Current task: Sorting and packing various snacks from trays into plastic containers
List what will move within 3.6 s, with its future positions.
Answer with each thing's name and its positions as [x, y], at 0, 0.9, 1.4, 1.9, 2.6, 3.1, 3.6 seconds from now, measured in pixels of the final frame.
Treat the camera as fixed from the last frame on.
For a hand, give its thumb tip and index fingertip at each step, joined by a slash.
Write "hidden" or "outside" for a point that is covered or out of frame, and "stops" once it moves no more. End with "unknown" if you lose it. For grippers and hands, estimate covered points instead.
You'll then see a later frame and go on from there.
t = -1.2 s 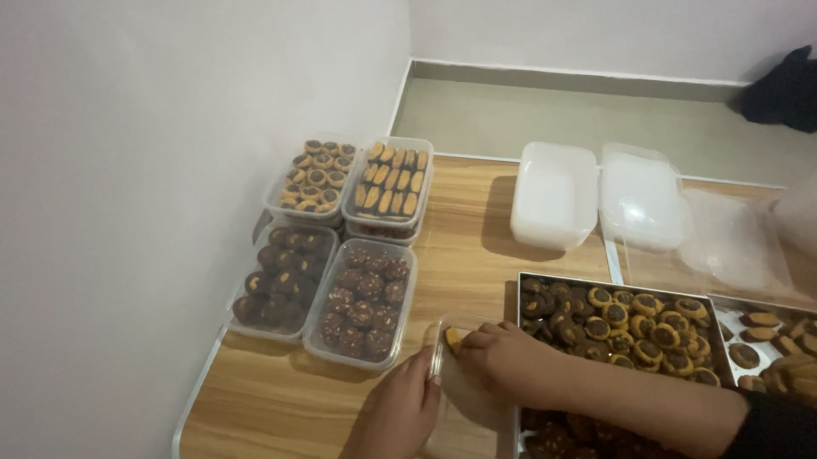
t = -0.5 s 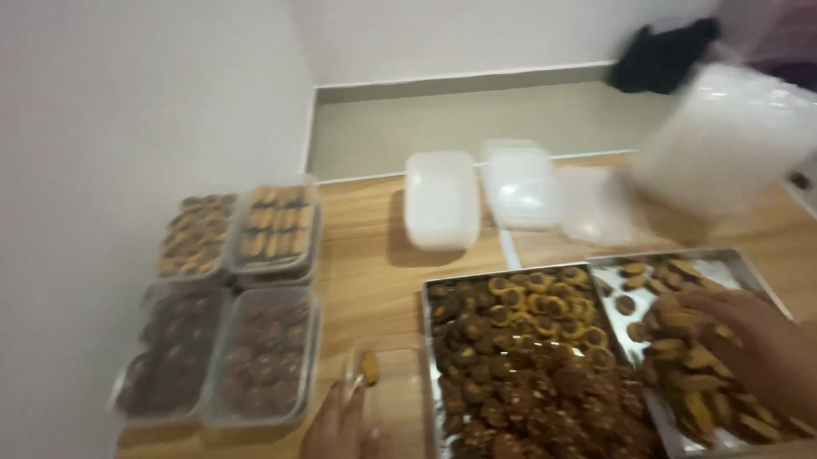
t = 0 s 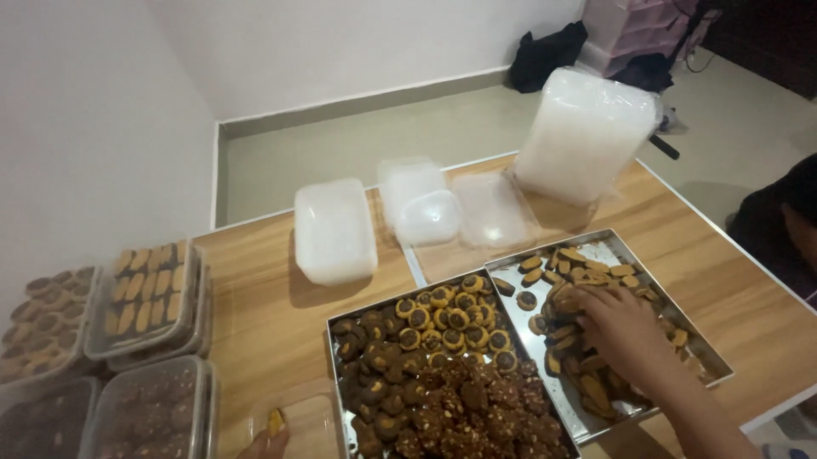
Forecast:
oblong chocolate-edged cookie: hidden [490, 379] [436, 437] [324, 428] [305, 411] [300, 398] [292, 398]
oblong chocolate-edged cookie: hidden [505, 373] [470, 423] [485, 408] [492, 399] [492, 404] [433, 384]
left hand: [295, 445]/[286, 420] [383, 439]/[381, 420] [430, 446]/[428, 434] [320, 434]/[318, 432] [305, 427]/[301, 425] [294, 416]/[299, 414] [317, 439]/[310, 410]
right hand: [588, 323]/[569, 295] [505, 400]/[487, 368] outside/[429, 400] [492, 428]/[476, 381] [500, 414]/[493, 392] [500, 417]/[490, 396] [436, 387]/[420, 372]

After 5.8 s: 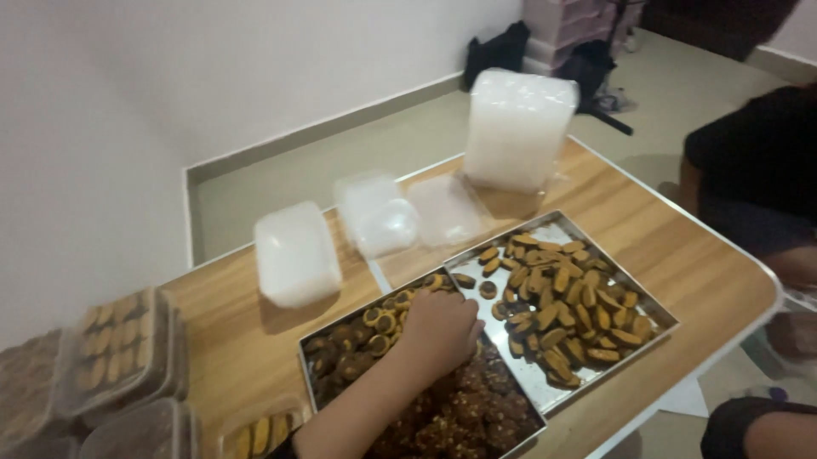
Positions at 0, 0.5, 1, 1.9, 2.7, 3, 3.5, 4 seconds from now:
oblong chocolate-edged cookie: hidden hidden hidden [290, 456] [313, 421] [312, 422] [309, 410] [320, 403]
left hand: [481, 321]/[466, 318] [537, 338]/[520, 333] [534, 329]/[519, 316] outside/[295, 454] outside/[300, 428] outside/[300, 438] outside/[289, 439] outside/[274, 447]

